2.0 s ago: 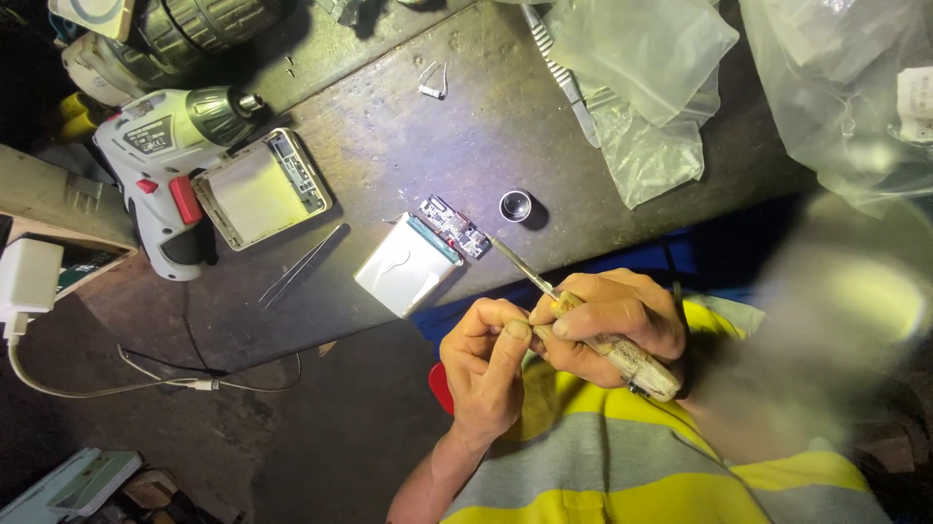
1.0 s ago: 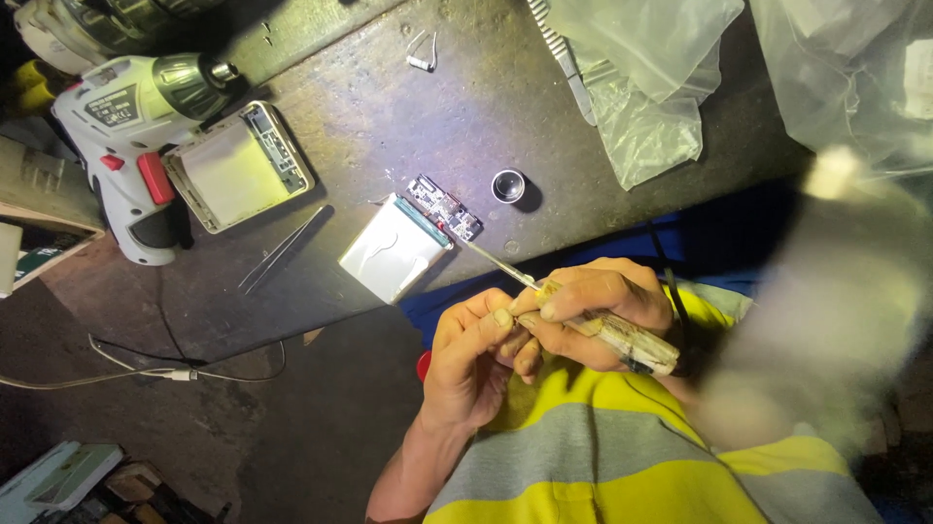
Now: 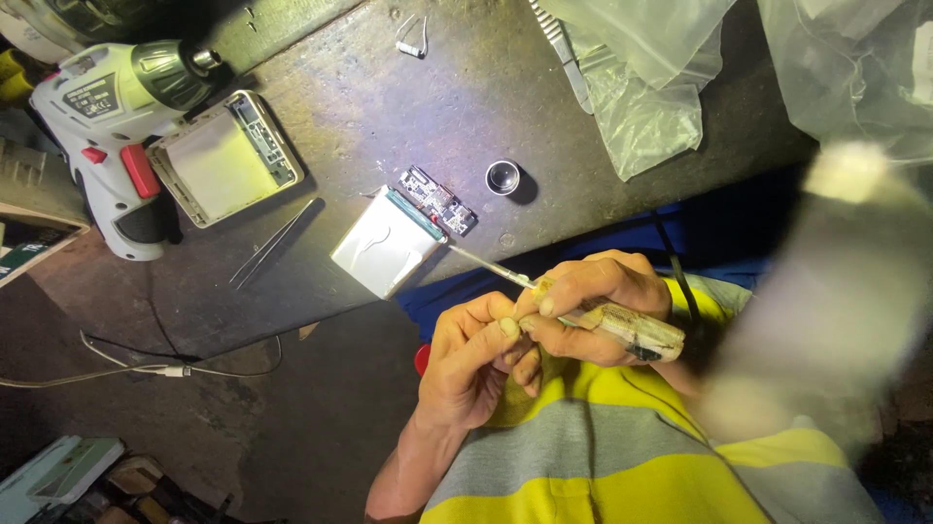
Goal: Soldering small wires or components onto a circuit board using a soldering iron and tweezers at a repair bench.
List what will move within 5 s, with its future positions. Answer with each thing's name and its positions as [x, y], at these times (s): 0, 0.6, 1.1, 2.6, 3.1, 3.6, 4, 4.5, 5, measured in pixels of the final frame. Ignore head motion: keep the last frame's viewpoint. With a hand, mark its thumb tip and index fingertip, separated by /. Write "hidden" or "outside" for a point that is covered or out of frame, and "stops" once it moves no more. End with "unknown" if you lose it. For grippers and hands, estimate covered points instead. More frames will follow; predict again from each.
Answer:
soldering iron with worn yellowish handle: [566, 298] [559, 312] [565, 308] [543, 245] [541, 252] [539, 253] [539, 253] [550, 248] [550, 258]
metal tweezers: [274, 242] [274, 242] [274, 242] hidden [396, 329] [415, 316] [416, 312] [421, 328] [383, 311]
tiny piece of wire: [512, 318] [513, 314] [515, 313] [493, 242] [493, 234] [492, 236] [492, 236] [476, 239] [448, 237]
left hand: [516, 322]/[520, 335] [503, 305]/[512, 318] [505, 315]/[512, 323] [238, 250]/[230, 242] [434, 313]/[416, 288] [454, 301]/[427, 277] [455, 296]/[431, 275] [453, 303]/[436, 281] [402, 293]/[384, 297]
right hand: [527, 322]/[546, 301] [512, 327]/[533, 326] [511, 309]/[550, 304] [509, 240]/[530, 249] [507, 244]/[524, 256] [510, 244]/[515, 261] [508, 253]/[515, 261] [508, 250]/[538, 251] [499, 268]/[537, 266]

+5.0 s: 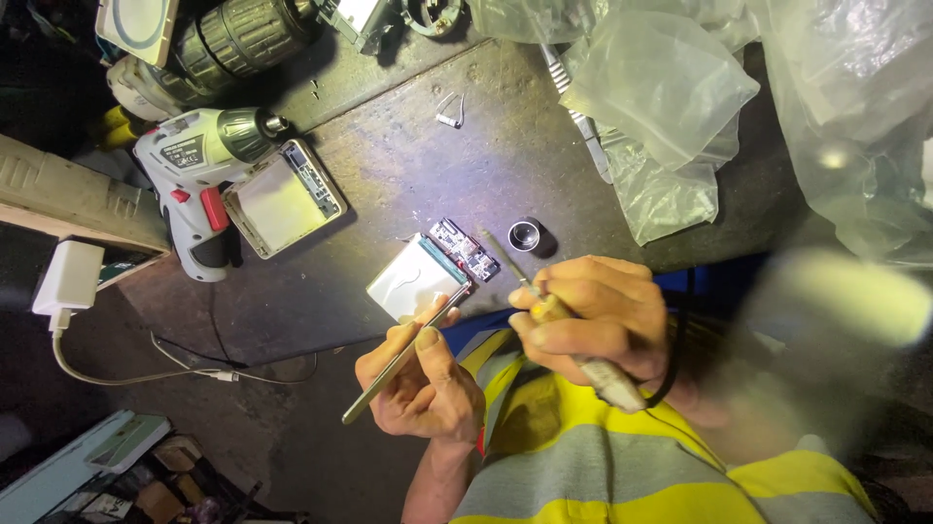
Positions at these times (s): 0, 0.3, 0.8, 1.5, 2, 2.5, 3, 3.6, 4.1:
soldering iron with worn yellowish handle: [560, 320] [514, 322] [530, 312] [553, 304] stops
metal tweezers: [407, 354] [416, 361] [427, 367] [415, 336] [419, 348] [444, 385] [451, 395] [452, 389] [457, 387]
left hand: [426, 335]/[410, 337] [439, 343]/[422, 340] [453, 349]/[436, 340] [426, 335]/[427, 314] [443, 344]/[435, 323] [468, 361]/[463, 341] [469, 375]/[466, 358] [474, 370]/[468, 347] [479, 370]/[475, 348]
right hand: [515, 321]/[544, 331] [491, 326]/[489, 331] [495, 318]/[510, 314] [511, 311]/[533, 295] [504, 312]/[531, 296] [516, 306]/[534, 296] [519, 300]/[534, 289] [509, 291]/[531, 290] [509, 297]/[531, 295]

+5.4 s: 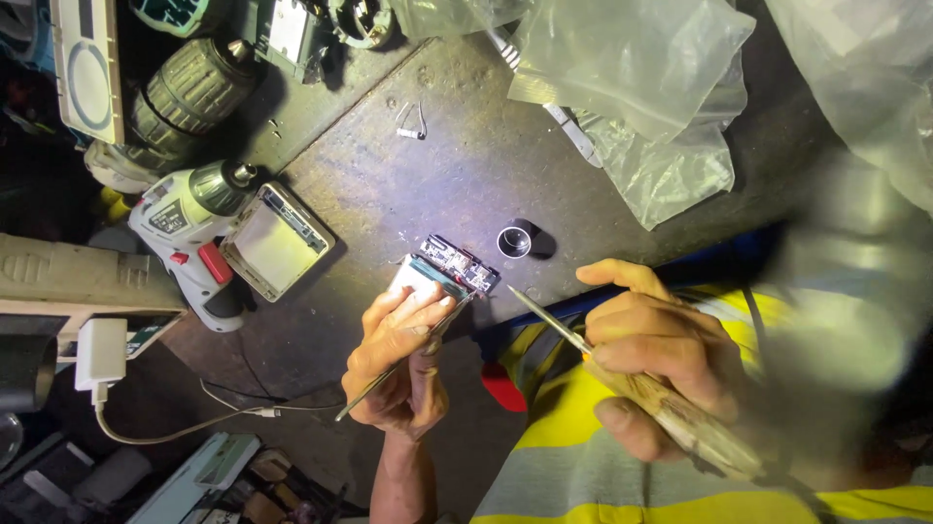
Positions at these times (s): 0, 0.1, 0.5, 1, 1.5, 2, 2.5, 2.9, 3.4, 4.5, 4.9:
soldering iron with worn yellowish handle: [624, 377] [632, 388] [590, 405] [595, 398] [594, 395] [584, 390] [549, 391] [543, 384] [546, 378] [556, 390] [573, 371]
metal tweezers: [404, 358] [405, 357] [403, 351] [403, 350] [403, 348] [405, 353] [412, 361] [410, 366] [409, 373] [416, 366] [419, 372]
left hand: [423, 336]/[425, 338] [424, 337]/[424, 336] [424, 334]/[420, 333] [425, 330]/[423, 331] [425, 327]/[425, 327] [428, 331]/[427, 330] [432, 336]/[437, 332] [422, 357]/[430, 338] [411, 376]/[441, 343] [437, 339]/[436, 337] [428, 370]/[439, 342]
right hand: [608, 408]/[603, 361] [611, 429]/[607, 370] [563, 420]/[562, 385] [571, 413]/[566, 381] [568, 411]/[562, 378] [553, 395]/[553, 362] [519, 384]/[521, 356] [515, 384]/[512, 356] [520, 371]/[521, 351] [543, 409]/[538, 386] [542, 360]/[535, 339]

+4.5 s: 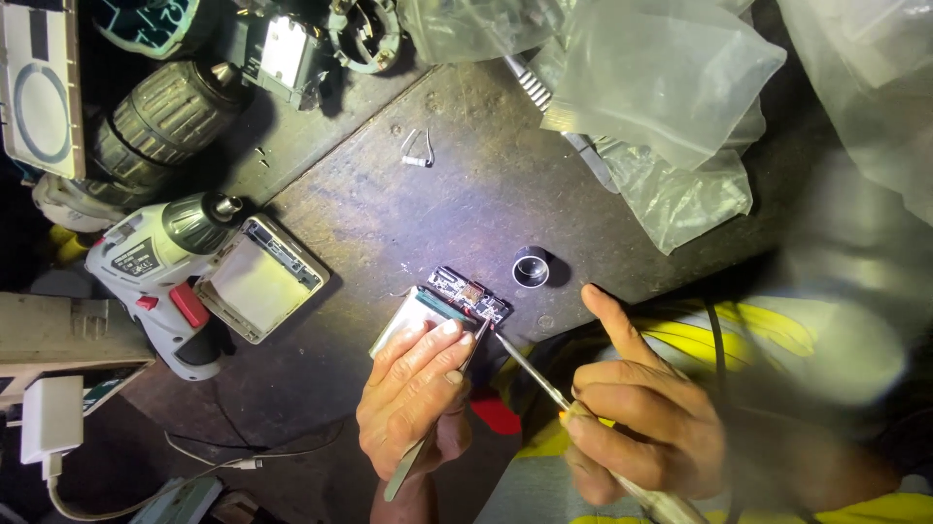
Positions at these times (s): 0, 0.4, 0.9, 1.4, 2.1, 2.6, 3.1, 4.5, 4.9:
soldering iron with worn yellowish handle: [590, 429] [624, 415] [583, 417] [575, 415] [576, 415] [573, 415] [573, 417] stops
metal tweezers: [436, 412] [440, 419] [442, 423] [444, 425] [444, 426] [445, 427] [447, 427] [464, 432] [467, 431]
left hand: [454, 380]/[455, 379] [451, 417]/[459, 383] [465, 385]/[463, 388] [457, 395]/[463, 392] [455, 404]/[464, 394] [457, 402]/[463, 393] [459, 401]/[465, 395] [474, 406]/[476, 402] [474, 406]/[478, 401]
right hand: [576, 450]/[574, 427] [586, 403]/[580, 382] [548, 408]/[545, 383] [539, 403]/[539, 370] [536, 397]/[536, 365] [533, 402]/[535, 371] [535, 406]/[534, 380] [538, 411]/[533, 392] [536, 408]/[534, 390]

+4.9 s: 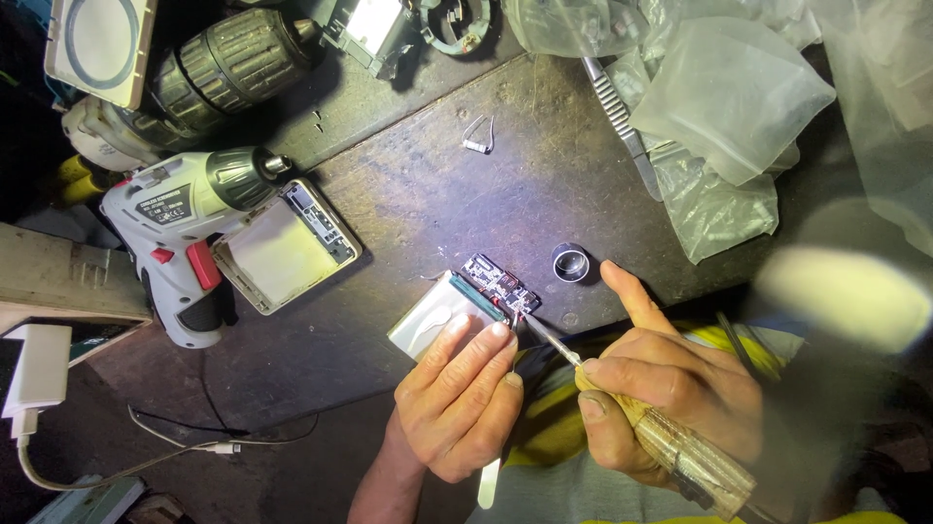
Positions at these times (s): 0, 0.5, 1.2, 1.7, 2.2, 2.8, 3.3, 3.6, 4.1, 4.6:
soldering iron with worn yellowish handle: [624, 405] [621, 403] [626, 404] [666, 395] [687, 359] [687, 359] [689, 366] [687, 367] [688, 358] [574, 356]
metal tweezers: [501, 413] [504, 413] [497, 413] [497, 413] [499, 398] [500, 393] [495, 403] [490, 404] [423, 392] [408, 405]
left hand: [511, 389]/[512, 386] [512, 396]/[515, 387] [509, 387]/[509, 386] [510, 378]/[508, 383] [511, 402]/[509, 378] [511, 382]/[510, 369] [516, 380]/[511, 370] [509, 385]/[506, 372] [444, 388]/[438, 375] [431, 410]/[427, 397]
right hand: [585, 390]/[589, 371] [582, 394]/[588, 373] [590, 391]/[591, 374] [638, 394]/[634, 370] [674, 369]/[667, 341] [674, 373]/[664, 347] [676, 376]/[669, 347] [670, 378]/[666, 348] [682, 411]/[663, 361] [523, 368]/[548, 360]

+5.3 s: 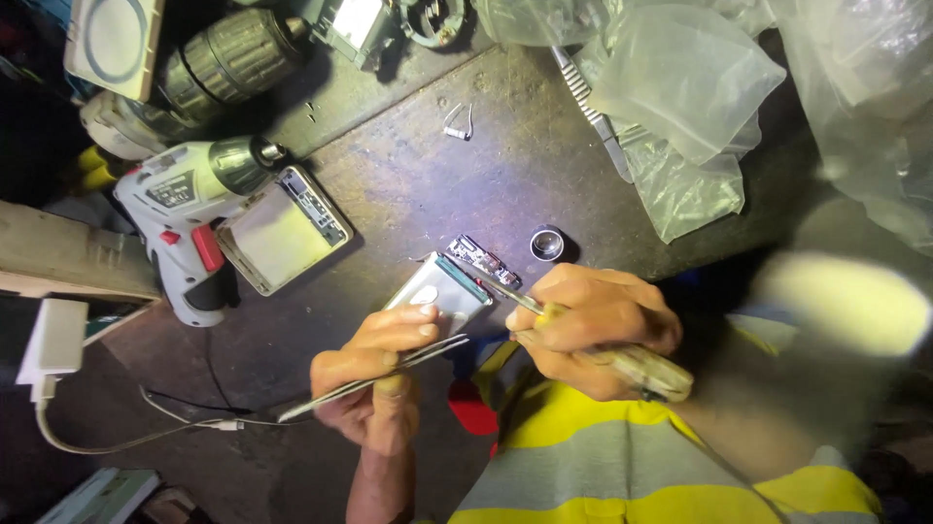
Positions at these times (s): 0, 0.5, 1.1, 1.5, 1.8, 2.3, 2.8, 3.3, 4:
soldering iron with worn yellowish handle: [574, 327] [612, 407] [616, 412] [619, 418] [613, 379] [607, 398] [596, 418] [599, 397] [610, 376]
metal tweezers: [373, 378] [512, 402] [522, 399] [521, 403] [521, 391] [520, 406] stops
left hand: [392, 379]/[390, 366] [546, 403]/[556, 396] [558, 396]/[561, 404] [559, 396]/[566, 409] [556, 391]/[560, 392] [556, 401]/[555, 409] [550, 398]/[553, 408] [551, 400]/[555, 404] [547, 389]/[532, 409]
right hand: [528, 349]/[560, 351] [619, 441]/[613, 429] [611, 439]/[604, 428] [629, 452]/[602, 433] [572, 383]/[598, 382] [572, 421]/[587, 407] [604, 453]/[578, 429] [566, 391]/[586, 399] [569, 377]/[593, 373]

